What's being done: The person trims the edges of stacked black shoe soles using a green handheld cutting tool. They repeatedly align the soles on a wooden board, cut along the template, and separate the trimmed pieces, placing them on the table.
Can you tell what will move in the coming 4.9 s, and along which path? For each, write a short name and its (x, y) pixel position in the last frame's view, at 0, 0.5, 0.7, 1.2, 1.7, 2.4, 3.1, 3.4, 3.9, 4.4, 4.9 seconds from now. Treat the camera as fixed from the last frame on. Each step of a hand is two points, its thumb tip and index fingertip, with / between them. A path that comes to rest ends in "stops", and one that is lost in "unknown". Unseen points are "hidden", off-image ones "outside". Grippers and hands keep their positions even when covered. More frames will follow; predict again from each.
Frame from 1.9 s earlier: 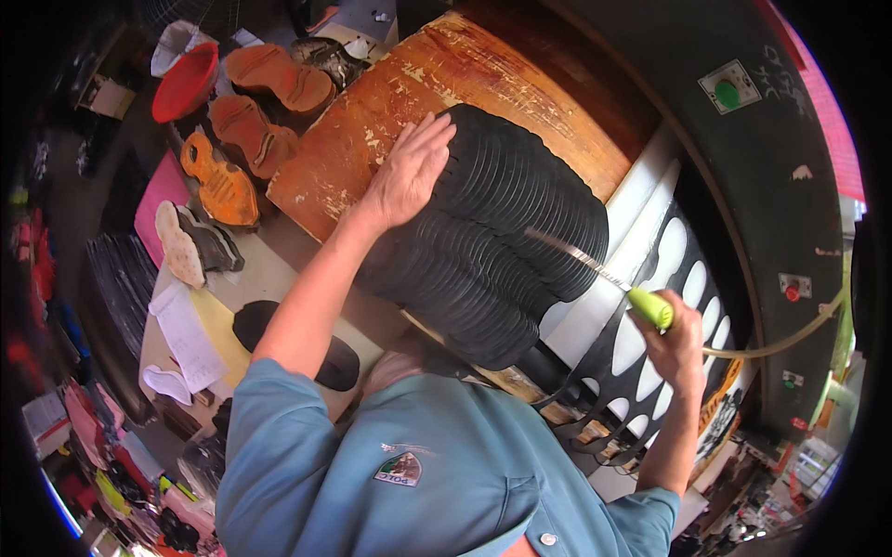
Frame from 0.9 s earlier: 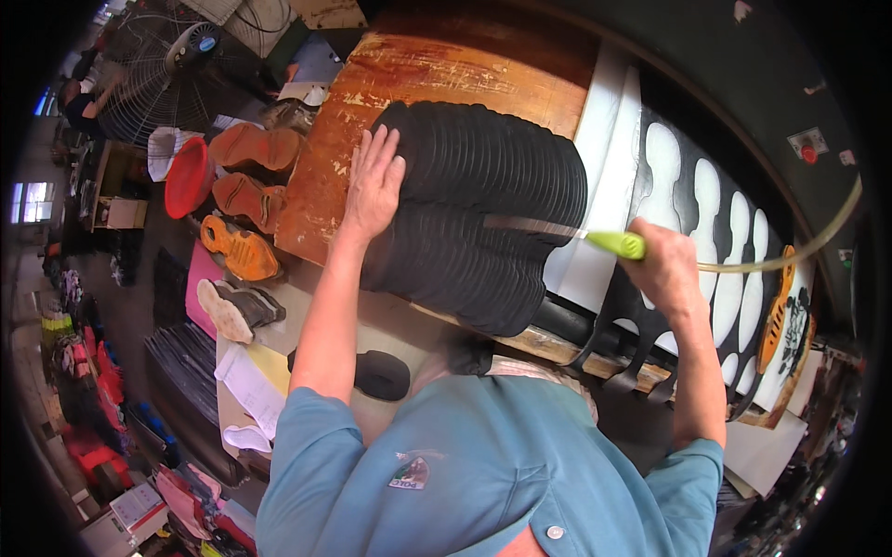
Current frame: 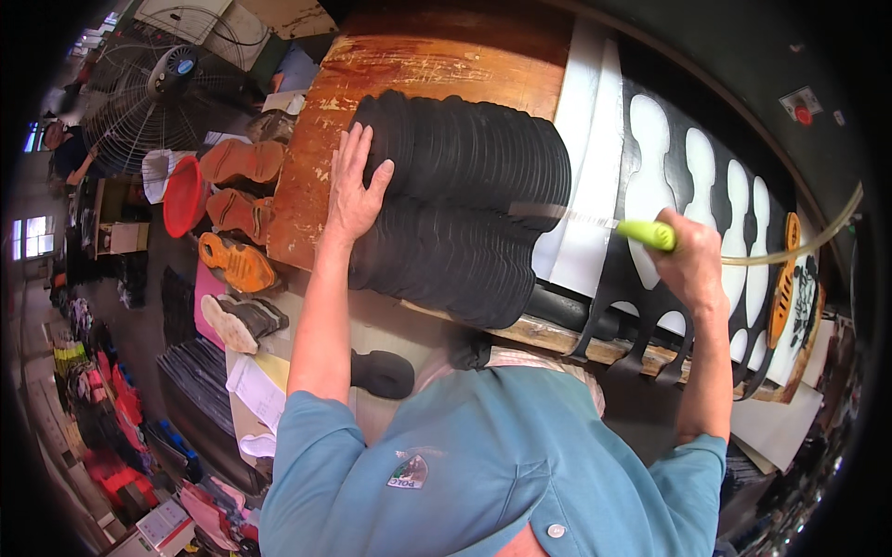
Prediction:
green air gun with metal nozzle: (647, 234) (652, 261) (669, 240) (659, 272) (673, 275) (669, 260) (600, 233) (598, 187) (623, 212) (632, 243) (646, 253)
stack of black shoe soles: (457, 209) (457, 207) (456, 207) (457, 206) (454, 205) (448, 198) (442, 194) (437, 193) (437, 195) stops
right hand: (648, 239)/(662, 237) (656, 262)/(668, 256) (670, 244)/(682, 243) (664, 271)/(676, 267) (671, 273)/(688, 271) (673, 259)/(689, 262) (608, 234)/(619, 230) (602, 199)/(616, 195) (625, 220)/(639, 217) (637, 246)/(651, 241) (657, 252)/(671, 249)

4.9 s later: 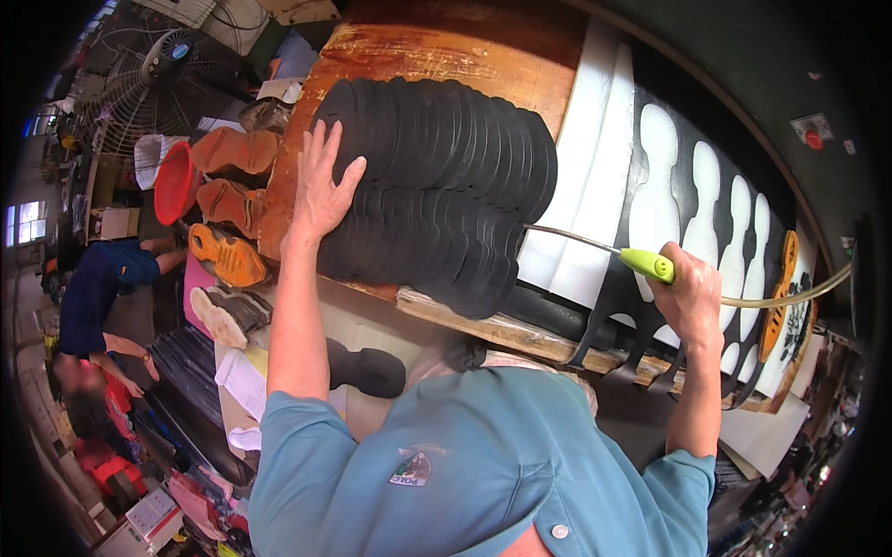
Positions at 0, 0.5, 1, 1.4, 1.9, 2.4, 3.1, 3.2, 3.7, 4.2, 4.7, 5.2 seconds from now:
green air gun with metal nozzle: (647, 265) (671, 270) (555, 255) (538, 166) (570, 232) (642, 264) (618, 254) (568, 252) (519, 125) (526, 111) (578, 217) (662, 194)
stack of black shoe soles: (429, 195) (420, 193) (415, 188) (415, 183) (418, 185) (419, 186) (417, 183) (418, 181) (405, 182) (415, 179) stops
left hand: (361, 161)/(337, 123) (324, 153)/(320, 127) (328, 154)/(331, 130) (334, 147)/(329, 120) (335, 148)/(332, 121) (337, 149)/(330, 120) (334, 148)/(332, 120) (331, 146)/(332, 120) (338, 149)/(336, 120) (336, 154)/(336, 123) (337, 156)/(334, 125) (339, 161)/(336, 132)
right hand: (658, 264)/(672, 262) (669, 279)/(683, 279) (567, 261)/(582, 254) (546, 178)/(558, 166) (583, 233)/(593, 223) (645, 273)/(661, 271) (624, 267)/(640, 260) (579, 262)/(593, 252) (531, 146)/(540, 129) (543, 138)/(551, 123) (590, 228)/(602, 218) (650, 209)/(681, 192)

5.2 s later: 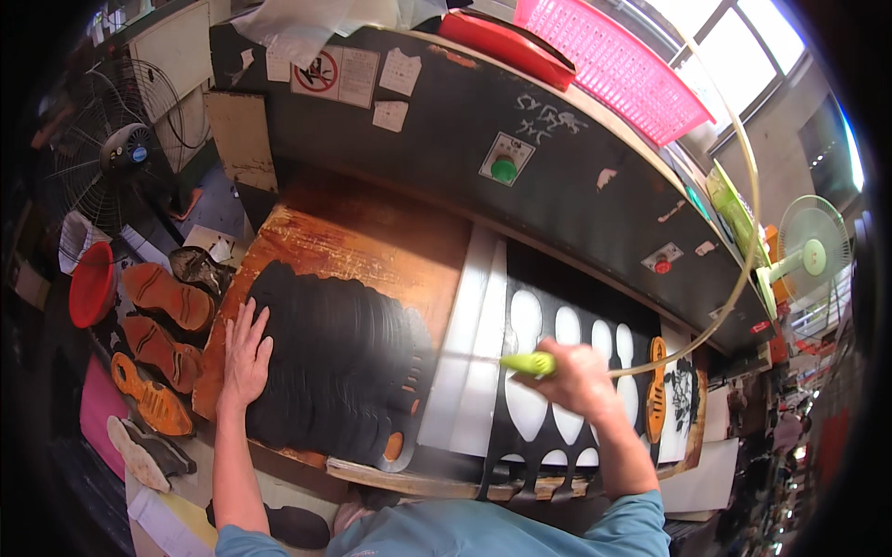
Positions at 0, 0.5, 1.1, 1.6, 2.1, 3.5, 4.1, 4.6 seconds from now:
green air gun with metal nozzle: (528, 363) (595, 62) (502, 236) (437, 370) (531, 355) (521, 341) (430, 295) (611, 211)
left hand: (267, 340)/(264, 311) (270, 341)/(267, 309) (242, 328)/(249, 301) (248, 325)/(257, 300) (263, 327)/(263, 302) (281, 330)/(260, 297) (274, 333)/(265, 303) (282, 336)/(271, 305)
right hand: (520, 376)/(543, 358) (597, 78)/(582, 52) (502, 241)/(502, 222) (438, 365)/(445, 350) (531, 365)/(548, 352) (520, 352)/(538, 338) (432, 311)/(452, 297) (606, 228)/(616, 215)

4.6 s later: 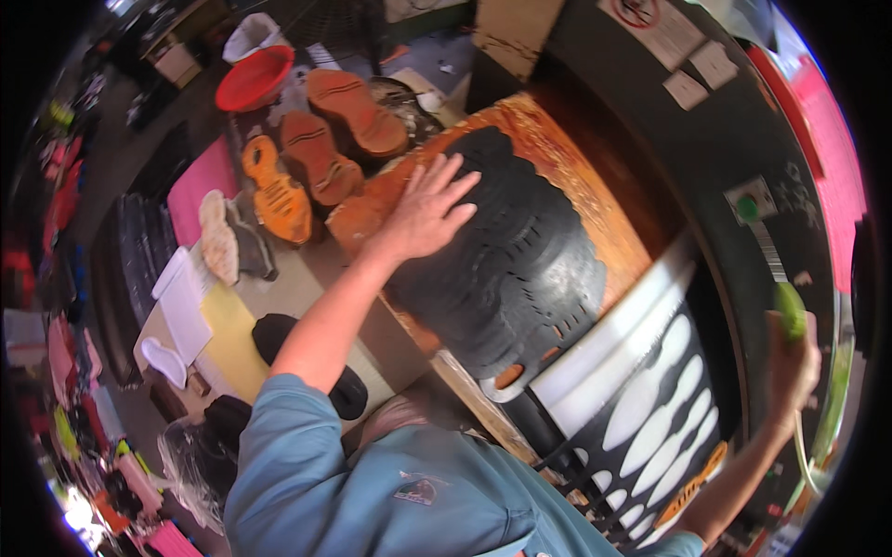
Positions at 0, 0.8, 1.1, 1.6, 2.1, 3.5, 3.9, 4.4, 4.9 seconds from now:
stack of black shoe soles: (495, 258) (498, 257) (495, 256) (495, 250) (473, 227) (493, 241) (483, 251) (480, 269) (483, 269)
left hand: (469, 209)/(474, 175) (463, 208)/(472, 174) (467, 210)/(472, 175) (471, 212)/(475, 177) (451, 191)/(464, 165) (480, 270)/(511, 203) (489, 283)/(518, 208) (497, 301)/(530, 233) (496, 296)/(522, 226)
right hand: (780, 320)/(790, 316) (743, 249)/(747, 236) (582, 305)/(609, 286) (569, 309)/(567, 299) (495, 218)/(500, 206) (595, 261)/(595, 240) (571, 240)/(579, 219) (532, 272)/(559, 235) (532, 263)/(559, 223)

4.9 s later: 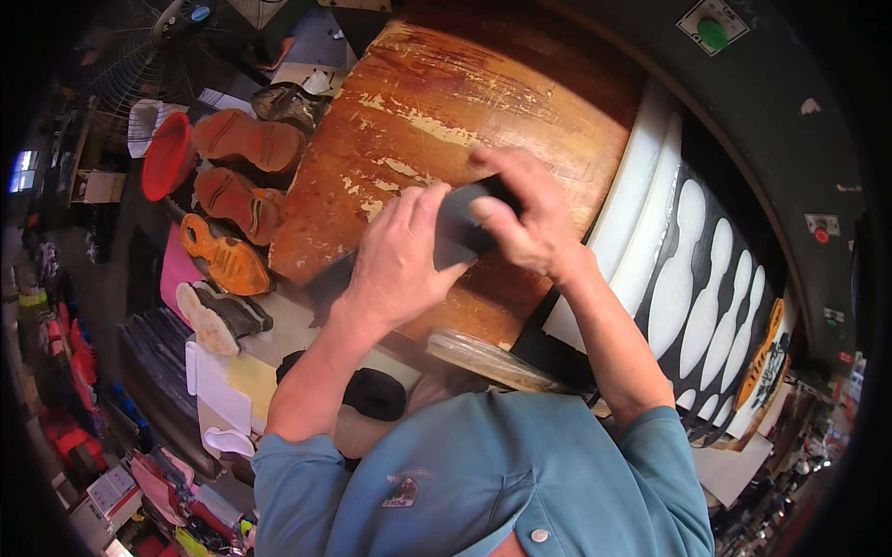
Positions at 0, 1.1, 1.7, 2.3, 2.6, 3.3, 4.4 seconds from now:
stack of black shoe soles: (425, 240) (418, 221) (434, 219) (425, 228) (432, 235) (434, 241) (460, 231)
single black shoe sole: hidden hidden hidden hidden (481, 216) (433, 195) hidden
left hand: (459, 255)/(444, 169) (382, 254)/(354, 172) (404, 271)/(371, 168) (405, 264)/(368, 169) (405, 262)/(366, 171) (403, 260)/(377, 185) (436, 269)/(392, 192)
right hand: (473, 208)/(487, 143) (499, 262)/(481, 174) (491, 281)/(506, 167) (508, 252)/(498, 237) (645, 183)/(636, 157) (511, 229)/(502, 195) (536, 264)/(530, 184)

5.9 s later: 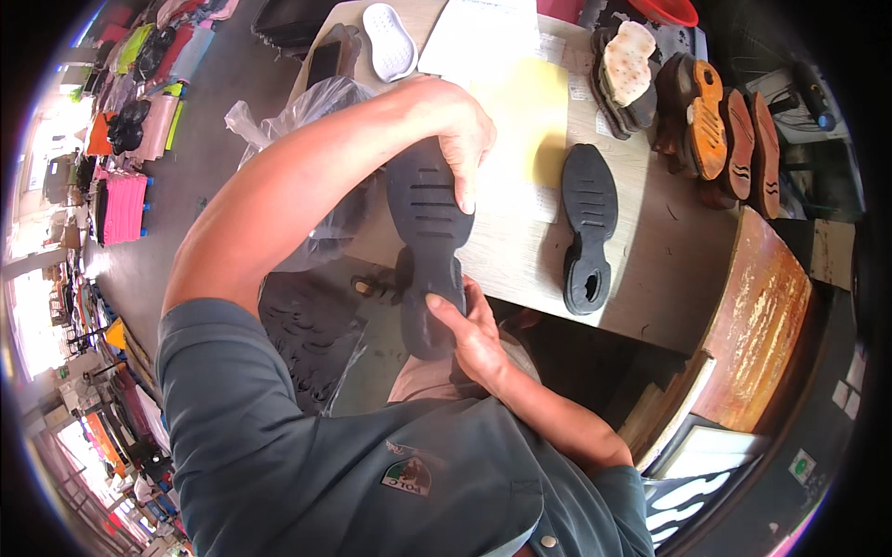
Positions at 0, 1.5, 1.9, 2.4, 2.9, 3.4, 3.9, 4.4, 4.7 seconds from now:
stack of black shoe soles: (432, 237) (420, 206) (425, 190) (426, 189) (427, 184) (427, 179) stops
white notepad with handwriting: (481, 49) (481, 49) (481, 49) (488, 56) (471, 31) (474, 35) (481, 57) (488, 15) (498, 61)
left hand: (452, 210)/(463, 161) (448, 207)/(429, 161) (441, 201)/(423, 159) (443, 226)/(422, 187) (442, 223)/(422, 182) (443, 216)/(424, 175) (447, 223)/(426, 182) (445, 215)/(429, 174) (444, 212)/(428, 172)
right hand: (432, 297)/(446, 271) (540, 149)/(545, 152) (546, 30)/(555, 34) outside/(554, 2) (518, 35)/(493, 7) (526, 54)/(515, 53) (513, 14)/outside outside (524, 10)/(515, 2)

